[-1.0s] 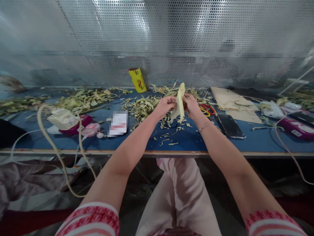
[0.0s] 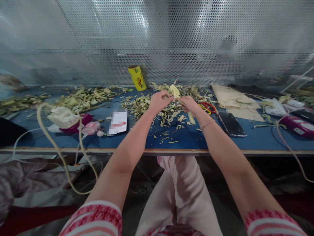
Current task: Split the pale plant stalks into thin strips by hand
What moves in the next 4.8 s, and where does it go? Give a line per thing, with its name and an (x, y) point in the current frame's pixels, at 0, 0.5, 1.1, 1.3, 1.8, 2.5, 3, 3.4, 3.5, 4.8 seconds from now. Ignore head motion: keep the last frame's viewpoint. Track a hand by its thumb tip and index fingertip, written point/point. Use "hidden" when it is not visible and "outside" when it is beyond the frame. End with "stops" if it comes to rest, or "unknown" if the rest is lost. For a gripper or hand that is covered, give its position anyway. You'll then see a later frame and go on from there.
pale plant stalk: (177, 94) (176, 96) (199, 89) (198, 88) (194, 93) (195, 93) (186, 93) (179, 98) (179, 99) (170, 98)
broad pale stalk piece: hidden hidden (132, 80) (151, 82) (154, 91) (155, 94) (156, 98) (152, 100) (152, 101) (143, 107)
left hand: (173, 98)/(168, 100) (168, 93)/(164, 94) (140, 78)/(138, 83) (149, 79)/(146, 85) (154, 89)/(151, 91) (154, 91)/(147, 98) (155, 96)/(153, 98) (151, 98)/(149, 98) (151, 99)/(149, 98) (171, 102)/(171, 96)
right hand: (175, 100)/(179, 102) (175, 96)/(175, 104) (194, 87)/(192, 95) (198, 81)/(194, 90) (192, 97)/(192, 98) (194, 98)/(194, 96) (188, 99)/(186, 95) (183, 103)/(181, 100) (183, 103)/(181, 100) (179, 104)/(176, 103)

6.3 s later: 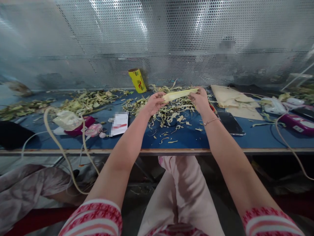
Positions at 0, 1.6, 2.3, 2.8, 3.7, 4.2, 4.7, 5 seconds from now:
pale plant stalk: (180, 94) (170, 101) (167, 97) (166, 94) (145, 90) (149, 88) (156, 91) (158, 95)

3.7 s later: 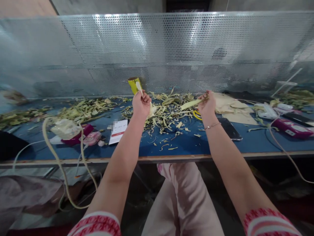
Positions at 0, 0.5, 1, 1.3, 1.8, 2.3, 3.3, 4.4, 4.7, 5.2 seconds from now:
pale plant stalk: (145, 98) (149, 96) (155, 99) (157, 103) (162, 97) (184, 98) (178, 117) (230, 92) (202, 86) (170, 99)
left hand: (142, 87)/(142, 93) (151, 87)/(147, 91) (150, 86)/(150, 87) (152, 88)/(152, 91) (163, 92)/(160, 92) (176, 110)/(171, 111) (176, 106)/(171, 110) (167, 107)/(166, 108) (173, 102)/(166, 96) (175, 102)/(173, 105)
right hand: (212, 90)/(209, 93) (200, 91)/(198, 93) (177, 104)/(182, 96) (161, 120)/(161, 116) (162, 113)/(163, 115) (171, 105)/(173, 107) (172, 110)/(169, 111) (217, 83)/(213, 87) (192, 92)/(191, 96) (167, 110)/(172, 111)

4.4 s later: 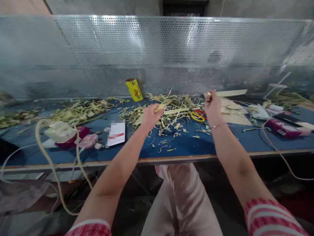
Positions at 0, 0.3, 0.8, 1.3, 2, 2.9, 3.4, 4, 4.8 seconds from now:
pale plant stalk: (226, 94) (199, 88) (168, 100) (166, 101) (163, 102) (167, 106) (179, 115) (170, 112) (167, 111)
left hand: (165, 108)/(164, 110) (171, 103)/(164, 97) (173, 103)/(171, 106) (169, 106)/(169, 108) (165, 100)/(165, 103) (164, 108)/(165, 105) (171, 106)/(175, 114) (174, 109)/(170, 112) (168, 112)/(168, 111)
right hand: (213, 85)/(209, 88) (189, 93)/(188, 98) (166, 111)/(170, 113) (169, 107)/(174, 115) (174, 114)/(174, 115) (176, 104)/(178, 111) (182, 100)/(184, 102) (173, 112)/(173, 109) (201, 94)/(201, 96)

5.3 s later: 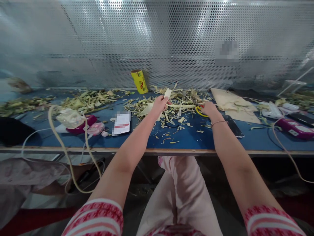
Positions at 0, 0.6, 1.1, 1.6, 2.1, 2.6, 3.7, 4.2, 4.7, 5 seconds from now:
pale plant stalk: (165, 100) (168, 99) (165, 95) (166, 100) (170, 98) (171, 97) (169, 98) (170, 102) stops
red and yellow scissors: (201, 110) (201, 109) (186, 103) (178, 106) (176, 108) (175, 109) (181, 108) (180, 111) (181, 109) (182, 108)
left hand: (168, 98)/(168, 100) (168, 99)/(167, 102) (164, 97)/(165, 102) (170, 97)/(170, 104) (172, 96)/(171, 104) (170, 96)/(172, 98) (172, 96)/(171, 102) (172, 98)/(171, 104) stops
right hand: (201, 108)/(203, 106) (201, 110)/(207, 103) (183, 105)/(186, 97) (177, 109)/(180, 102) (179, 108)/(182, 105) (180, 109)/(183, 107) (179, 109)/(182, 110) (176, 109)/(183, 112) (178, 105)/(182, 114) (177, 106)/(183, 112)

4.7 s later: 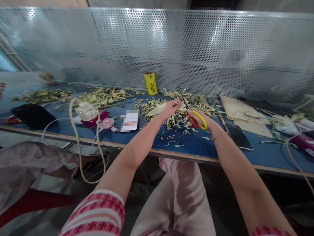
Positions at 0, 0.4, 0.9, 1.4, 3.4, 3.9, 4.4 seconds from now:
pale plant stalk: (181, 106) (181, 107) (177, 101) (175, 105) (181, 113) (196, 99) (200, 102)
red and yellow scissors: (192, 114) (192, 112) (196, 112) (196, 109) (193, 108) (217, 105) (213, 107)
left hand: (184, 103)/(181, 108) (183, 103)/(180, 108) (179, 101)/(177, 105) (178, 100)/(178, 104) (185, 106)/(184, 109) (157, 95)/(159, 98) (173, 98)/(174, 101)
right hand: (186, 110)/(189, 119) (185, 110)/(190, 117) (188, 110)/(192, 111) (188, 108)/(191, 108) (184, 111)/(189, 107) (211, 97)/(218, 99) (201, 103)/(205, 103)

